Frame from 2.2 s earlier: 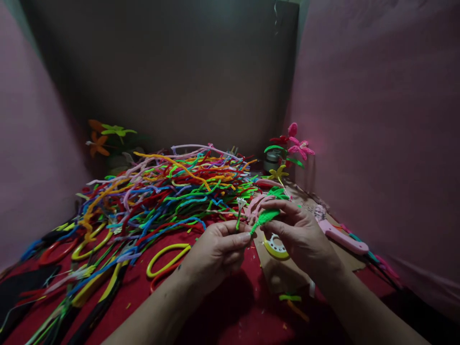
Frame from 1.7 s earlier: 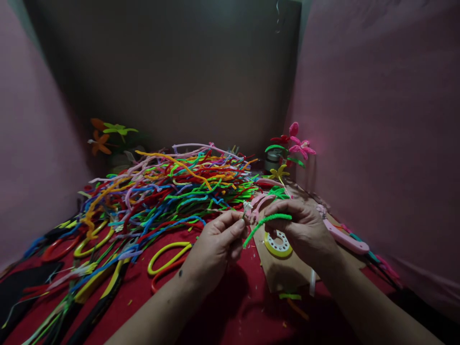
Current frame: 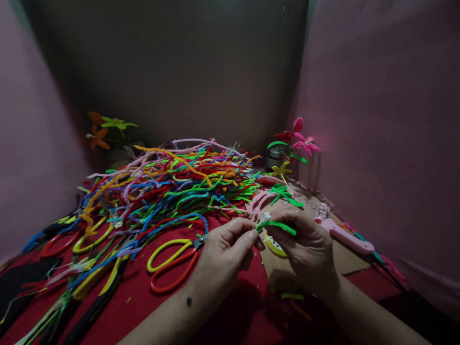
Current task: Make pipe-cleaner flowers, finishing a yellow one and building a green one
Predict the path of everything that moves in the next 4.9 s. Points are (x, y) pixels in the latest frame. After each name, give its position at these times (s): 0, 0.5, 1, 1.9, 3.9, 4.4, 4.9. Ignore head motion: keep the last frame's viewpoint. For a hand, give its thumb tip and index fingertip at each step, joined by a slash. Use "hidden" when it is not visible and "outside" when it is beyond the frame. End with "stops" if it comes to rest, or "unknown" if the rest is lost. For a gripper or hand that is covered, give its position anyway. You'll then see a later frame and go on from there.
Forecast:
flower stem with white stamens: (264, 220) (265, 222) (262, 221) (234, 206) (250, 221) (255, 224) (255, 225)
green pipe-cleaner petal: (275, 225) (275, 228) (274, 228) (233, 195) (252, 210) (258, 215) (258, 217)
green pipe-cleaner petal: hidden (295, 201) (295, 201) (288, 195) (269, 213) (272, 214) (272, 216)
pink hot glue gun: (334, 228) (334, 228) (334, 228) (334, 228) hidden (334, 259) (332, 258)
left hand: (260, 232)/(264, 242) (261, 242)/(266, 237) (256, 237)/(262, 240) (237, 209)/(240, 221) (251, 224)/(256, 241) (255, 227)/(259, 245) (254, 227)/(260, 246)
right hand: (269, 230)/(272, 224) (269, 234)/(271, 230) (271, 238)/(275, 224) (301, 197)/(296, 198) unknown

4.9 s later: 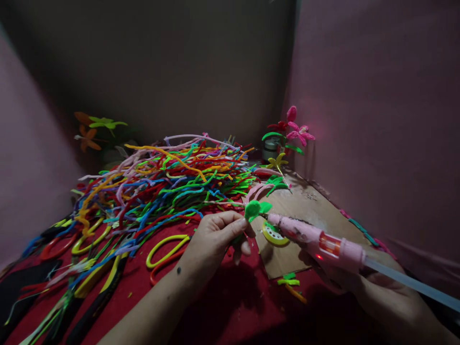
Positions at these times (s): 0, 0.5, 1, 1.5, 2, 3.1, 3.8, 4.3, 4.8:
flower stem with white stamens: (249, 217) (250, 217) (250, 217) (250, 217) (250, 217) (235, 207) (240, 212) (247, 212) (251, 216)
green pipe-cleaner petal: (252, 209) (252, 209) (253, 210) (254, 210) (252, 210) (231, 193) (232, 198) (242, 200) (240, 212)
green pipe-cleaner petal: (264, 207) (265, 208) (265, 208) (266, 209) (265, 206) (258, 195) (287, 208) (278, 213) (278, 215)
pink hot glue gun: (322, 243) (321, 244) (319, 246) (320, 245) (320, 253) (318, 203) (322, 206) (327, 209) (327, 209)
left hand: (248, 219)/(254, 236) (249, 221)/(255, 236) (250, 220)/(256, 238) (249, 221)/(253, 238) (250, 221)/(254, 237) (238, 209)/(244, 223) (241, 217)/(248, 227) (248, 222)/(245, 229) (249, 226)/(253, 228)
right hand: (329, 276)/(291, 232) (323, 268)/(293, 230) (329, 267)/(298, 238) (327, 266)/(297, 233) (326, 281)/(306, 241) (323, 205)/(322, 198) (287, 212)/(290, 206) (277, 217)/(279, 213) (273, 221)/(272, 218)

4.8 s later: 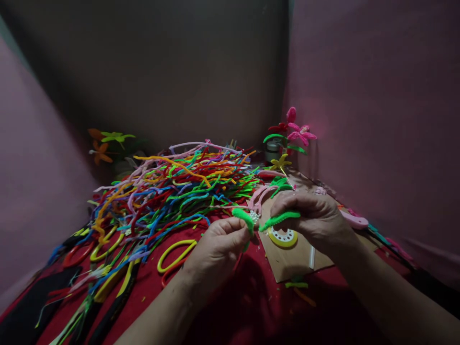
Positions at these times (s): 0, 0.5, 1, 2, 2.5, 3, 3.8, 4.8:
flower stem with white stamens: (254, 219) (254, 225) (255, 224) (257, 225) (252, 223) (261, 228) (257, 212) (221, 192)
green pipe-cleaner petal: (243, 216) (241, 218) (241, 217) (245, 219) (239, 221) (247, 221) (253, 196) (208, 187)
green pipe-cleaner petal: (279, 218) (273, 222) (273, 224) (275, 225) (273, 221) (282, 231) (261, 218) (227, 184)
left hand: (252, 229)/(256, 232) (253, 232)/(260, 231) (253, 234)/(255, 241) (258, 236)/(261, 237) (251, 233)/(256, 245) (261, 249)/(256, 249) (256, 243)/(261, 239) (230, 208)/(221, 209)
right hand: (275, 224)/(274, 221) (268, 226)/(269, 224) (266, 229)/(268, 229) (268, 231)/(268, 227) (259, 239)/(254, 232) (259, 243)/(259, 246) (257, 230)/(262, 229) (287, 187)/(284, 188)

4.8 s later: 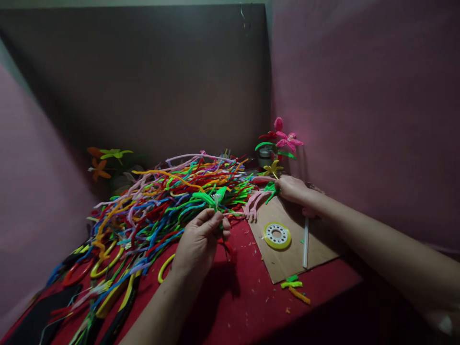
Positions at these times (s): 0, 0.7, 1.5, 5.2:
flower stem with white stamens: (216, 201) (246, 219) (239, 212) (243, 215)
green pipe-cleaner petal: (203, 197) (229, 214) (223, 209) (228, 211)
green pipe-cleaner petal: (221, 194) (251, 206) (244, 201) (245, 202)
green pipe-cleaner petal: (272, 189) (260, 211) (259, 211) (252, 213)
pink hot glue gun: (310, 211) (310, 211) (315, 208) (344, 224)
left hand: (225, 216)/(217, 217) (254, 234)/(255, 232) (243, 228)/(242, 232) (248, 228)/(247, 237)
right hand: (280, 192)/(277, 193) (270, 212)/(262, 215) (323, 213)/(320, 199) (352, 243)/(334, 221)

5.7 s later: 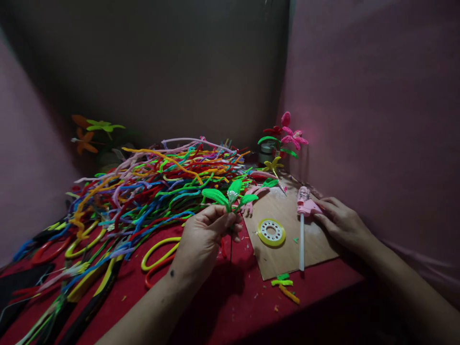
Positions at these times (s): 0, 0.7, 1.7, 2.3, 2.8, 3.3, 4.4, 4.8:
flower stem with white stamens: (232, 200) (240, 207) (250, 218) (252, 220) (256, 222) (259, 225) (235, 203) (233, 202)
green pipe-cleaner petal: (215, 196) (222, 200) (235, 207) (238, 209) (243, 212) (244, 217) (220, 194) (217, 193)
green pipe-cleaner petal: (236, 187) (247, 194) (256, 205) (256, 207) (260, 208) (264, 212) (240, 192) (238, 191)
green pipe-cleaner petal: (248, 199) (264, 208) (256, 223) (258, 223) (273, 225) (268, 230) (249, 203) (247, 200)
green pipe-cleaner petal: (270, 183) (270, 183) (270, 183) (270, 183) (270, 183) (270, 183) (269, 182) (275, 175)
left hand: (237, 213)/(235, 218) (246, 224)/(242, 227) (251, 234)/(241, 237) (255, 238)/(247, 242) (258, 239)/(257, 244) (259, 243)/(260, 248) (239, 223)/(231, 227) (239, 222)/(232, 224)
right hand: (316, 212)/(308, 201) (265, 217)/(262, 201) (267, 220)/(263, 223) (268, 224)/(262, 224) (271, 234)/(272, 225) (276, 231)/(275, 236) (274, 180)/(271, 179) (281, 172)/(285, 171)

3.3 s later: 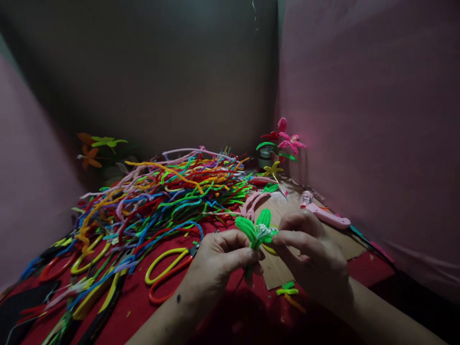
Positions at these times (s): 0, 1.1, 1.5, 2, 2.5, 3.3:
flower stem with white stamens: (260, 234) (235, 212) (233, 211) (223, 206) (238, 215) (240, 217)
green pipe-cleaner petal: (245, 226) (220, 204) (217, 203) (207, 200) (222, 208) (225, 211)
green pipe-cleaner petal: (264, 219) (240, 201) (238, 200) (228, 195) (240, 203) (242, 206)
green pipe-cleaner petal: (269, 239) (249, 211) (247, 209) (234, 200) (249, 209) (253, 211)
green pipe-cleaner petal: (271, 188) (270, 187) (276, 179) (265, 195) (254, 220) (258, 227)
left hand: (260, 252)/(262, 257) (240, 233)/(233, 236) (240, 231)/(234, 233) (231, 220)/(231, 214) (246, 232)/(245, 230) (249, 235)/(242, 233)
right hand: (277, 239)/(275, 244) (275, 185)/(272, 184) (281, 176)/(285, 175) (273, 180)/(272, 179) (260, 223)/(253, 220) (274, 233)/(264, 225)

